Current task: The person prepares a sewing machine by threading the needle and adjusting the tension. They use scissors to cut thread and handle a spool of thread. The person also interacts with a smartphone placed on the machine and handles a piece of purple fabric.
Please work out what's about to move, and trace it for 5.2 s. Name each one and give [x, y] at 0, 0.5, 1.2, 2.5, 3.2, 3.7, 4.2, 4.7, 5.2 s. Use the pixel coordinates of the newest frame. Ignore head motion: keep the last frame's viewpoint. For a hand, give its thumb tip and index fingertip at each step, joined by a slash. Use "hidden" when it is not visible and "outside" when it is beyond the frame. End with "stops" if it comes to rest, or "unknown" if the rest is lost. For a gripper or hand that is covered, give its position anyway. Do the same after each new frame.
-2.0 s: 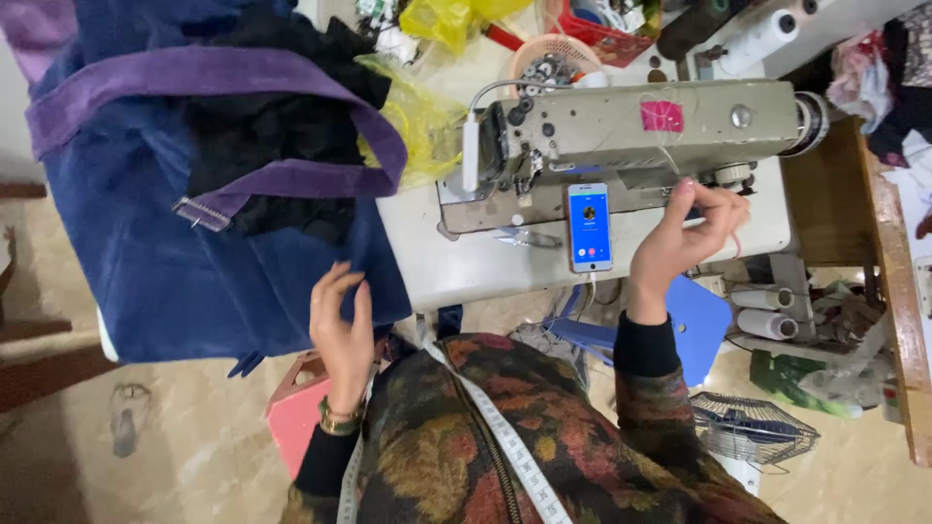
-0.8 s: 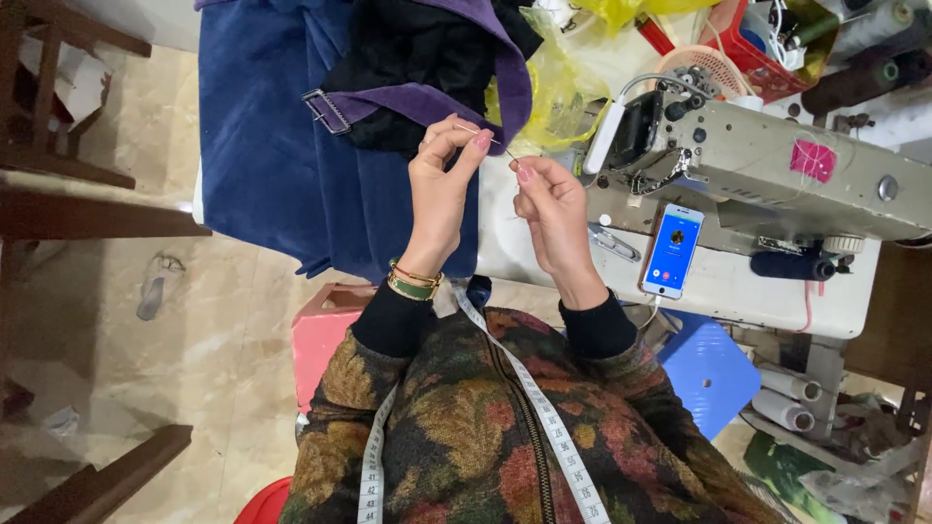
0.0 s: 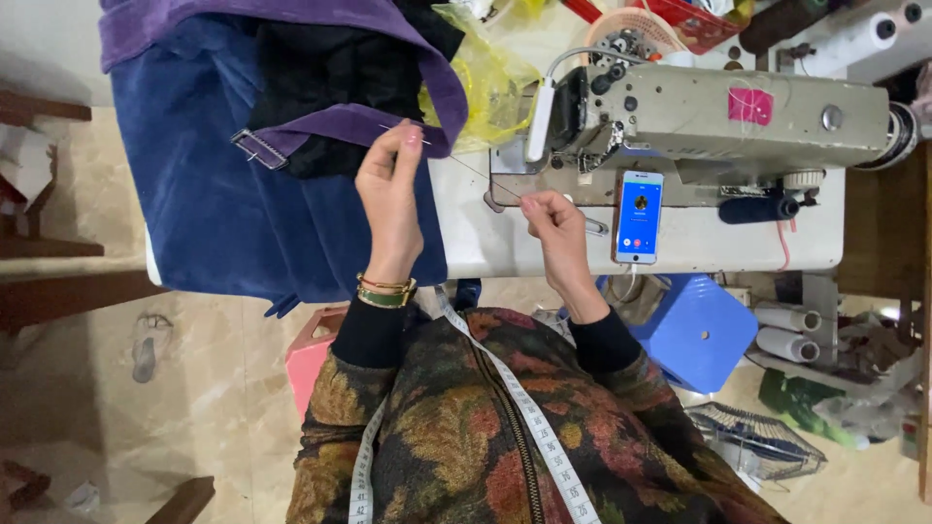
hand sewing needle: [408, 134] [463, 151] [512, 201] [526, 220] [511, 212] [514, 190] [603, 203] [655, 204] [701, 194]
strand of dark thread: [481, 175] hidden hidden hidden hidden hidden [698, 223] stops
left hand: [415, 132]/[423, 140] [477, 159]/[477, 164] [512, 200]/[509, 202] [525, 223]/[515, 227] [514, 215]/[503, 221] [517, 193]/[510, 204] [602, 202]/[595, 215] [656, 203]/[658, 204] [703, 198]/[702, 197]
right hand: [525, 199]/[520, 200] [564, 208]/[563, 200] [518, 211]/[515, 203] [543, 229]/[554, 215] [725, 221]/[722, 214] [861, 206]/[826, 222] [619, 214]/[625, 203] [670, 201]/[671, 201] [693, 199]/[696, 191]

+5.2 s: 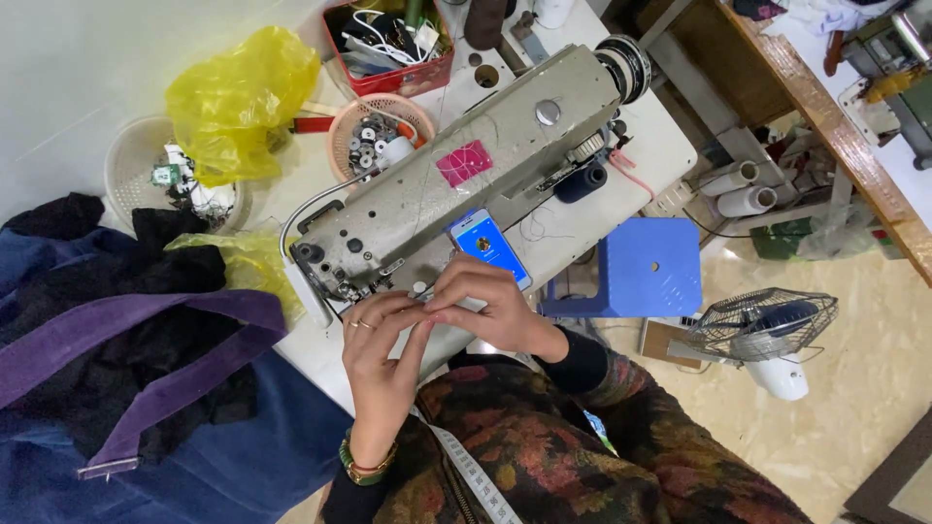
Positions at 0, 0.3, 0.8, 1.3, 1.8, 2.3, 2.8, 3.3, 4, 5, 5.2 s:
white smartphone: [489, 247] [489, 247] [489, 247] [489, 247] [489, 247] [486, 252] [496, 250] [673, 184] [642, 115] [643, 124] [643, 124]
hand sewing needle: [428, 314] [433, 306] [408, 291] [413, 292] [372, 343] [364, 478] hidden hidden hidden hidden hidden
left hand: [430, 320]/[433, 313] [434, 308]/[434, 302] [401, 294]/[402, 297] [408, 295]/[404, 296] [367, 346]/[367, 350] [355, 482]/[359, 484] outside [468, 395]/[469, 396] [580, 170]/[578, 175] [531, 150]/[528, 153] [503, 181]/[501, 184]
right hand: [431, 317]/[428, 308] [439, 310]/[436, 301] [698, 85]/[686, 86] [620, 101]/[623, 115] [633, 130]/[647, 116] [474, 295]/[506, 254] [488, 285]/[517, 263] [657, 215]/[697, 209] [636, 135]/[656, 113] [566, 16]/[556, 10] outside

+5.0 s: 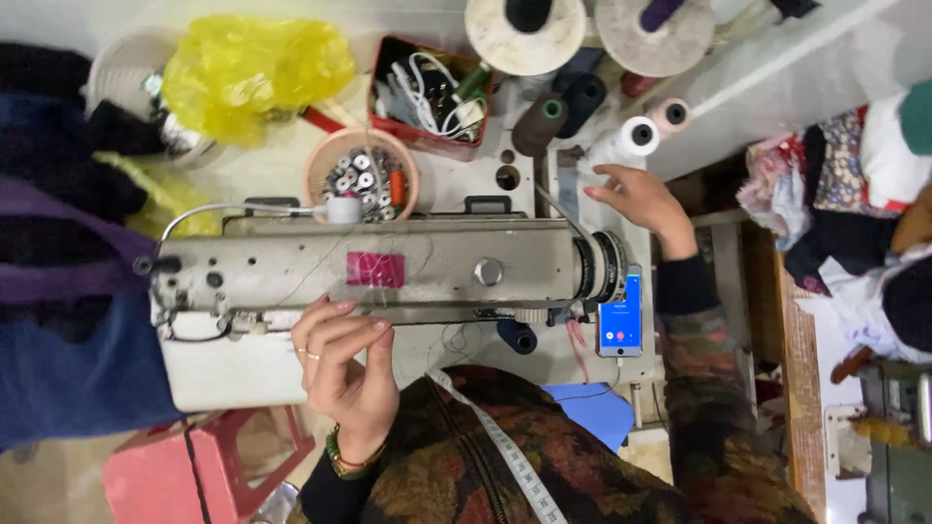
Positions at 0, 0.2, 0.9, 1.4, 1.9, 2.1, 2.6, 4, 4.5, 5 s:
pink basket of bobbins: [360, 178] [360, 178] [360, 178] [360, 178] [360, 178] [360, 178] [335, 164] [283, 380] [199, 347] [196, 338]
left hand: [387, 330]/[385, 329] [338, 343]/[337, 342] [149, 506]/[144, 516] outside outside outside outside outside outside outside
right hand: [586, 188]/[592, 171] [602, 190]/[603, 162] [362, 392]/[355, 368] [383, 267]/[393, 258] [362, 254]/[360, 249] [344, 260]/[347, 254] [345, 256]/[354, 249] [317, 409]/[320, 404] [224, 380]/[244, 359] [319, 365]/[316, 350]

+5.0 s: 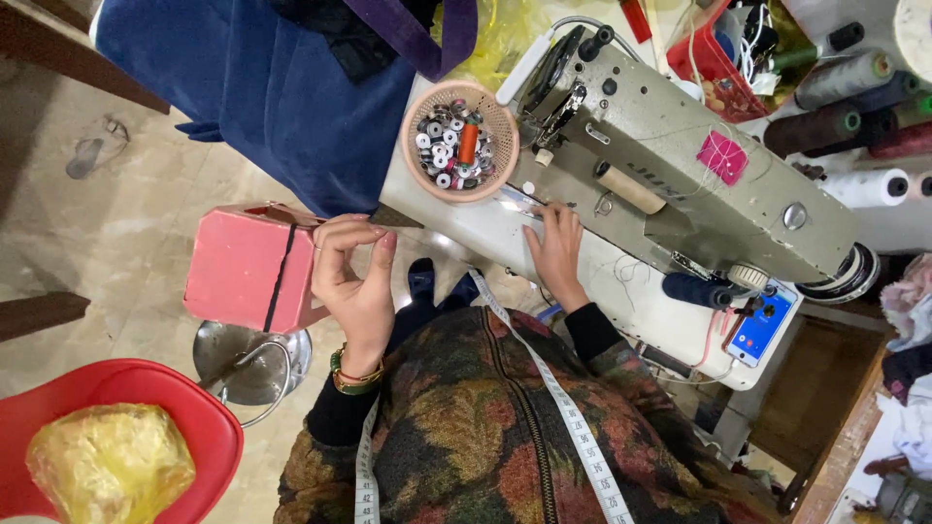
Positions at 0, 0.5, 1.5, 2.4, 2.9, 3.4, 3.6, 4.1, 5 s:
silver thread snips: [521, 205] [537, 211] [484, 192] [583, 229] [797, 264] outside outside [837, 183] [829, 194]
left hand: [390, 229]/[381, 235] [410, 242]/[409, 244] [322, 122]/[324, 126] [438, 112]/[440, 114] [465, 114]/[467, 115] [580, 144]/[579, 144] [601, 157]/[598, 160] [607, 171]/[604, 169] [605, 175]/[604, 175]
right hand: [525, 226]/[533, 212] [543, 223]/[550, 223] [489, 207]/[487, 203] [578, 225]/[573, 215] [793, 268]/[813, 249] outside outside [829, 186]/[836, 193] [826, 194]/[829, 203]

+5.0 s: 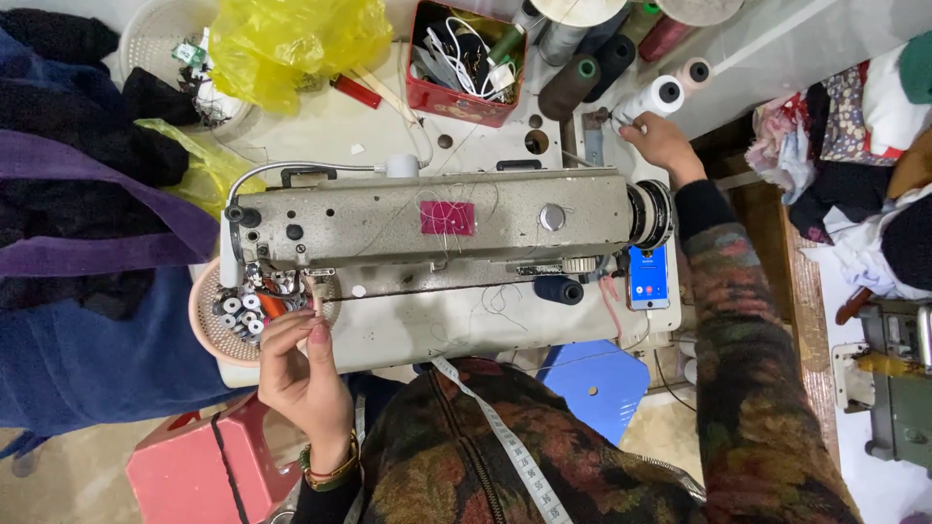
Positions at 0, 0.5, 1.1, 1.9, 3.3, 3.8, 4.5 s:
silver thread snips: [623, 124] [615, 105] [451, 316] stops
left hand: [314, 325]/[315, 325] [308, 335]/[306, 336] [306, 325]/[304, 326] [285, 361]/[283, 361] [490, 367]/[491, 369] [397, 329]/[406, 326] [350, 277]/[360, 273]
right hand: [620, 127]/[634, 128] [609, 106]/[619, 117] [456, 327]/[449, 321] [718, 83]/[707, 84] [483, 326]/[474, 340] [449, 373]/[436, 385] [524, 335]/[531, 312]

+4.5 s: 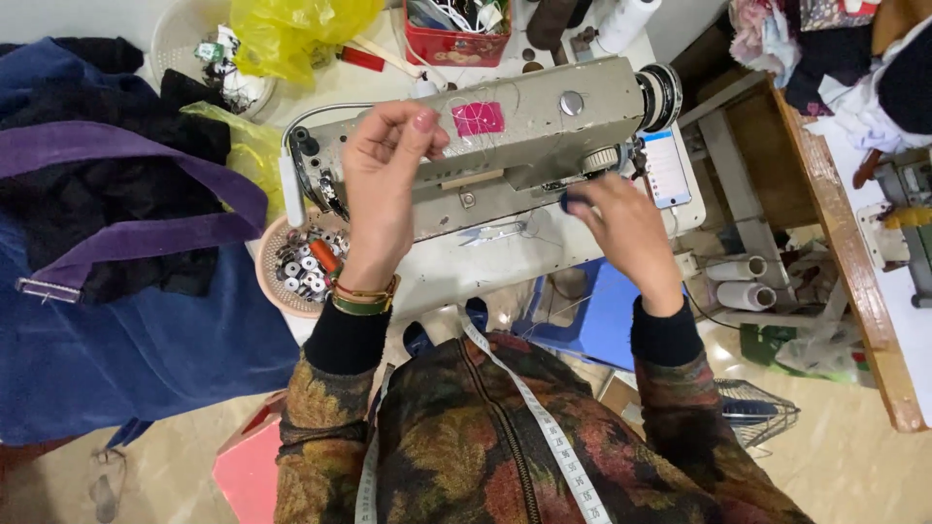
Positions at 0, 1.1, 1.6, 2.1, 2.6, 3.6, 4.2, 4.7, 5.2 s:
silver thread snips: [494, 231] [494, 231] [475, 219] [474, 190] [473, 189] [489, 197] [475, 225] [490, 226] [490, 226]
hand sewing needle: [433, 114] [430, 135] [408, 132] [439, 142] [457, 152] [477, 150] [468, 161] [448, 156] [437, 161]
left hand: [427, 118]/[433, 118] [426, 138]/[432, 136] [402, 137]/[410, 135] [438, 146]/[440, 144] [457, 151]/[457, 151] [478, 149]/[479, 151] [470, 162]/[470, 160] [447, 155]/[450, 154] [445, 168]/[446, 167]
right hand: [570, 209]/[571, 192] [484, 239]/[481, 215] [484, 221]/[484, 220] [478, 215]/[482, 182] [472, 209]/[479, 180] [490, 216]/[492, 192] [489, 236]/[476, 223] [497, 218]/[498, 198] [454, 177]/[453, 166]

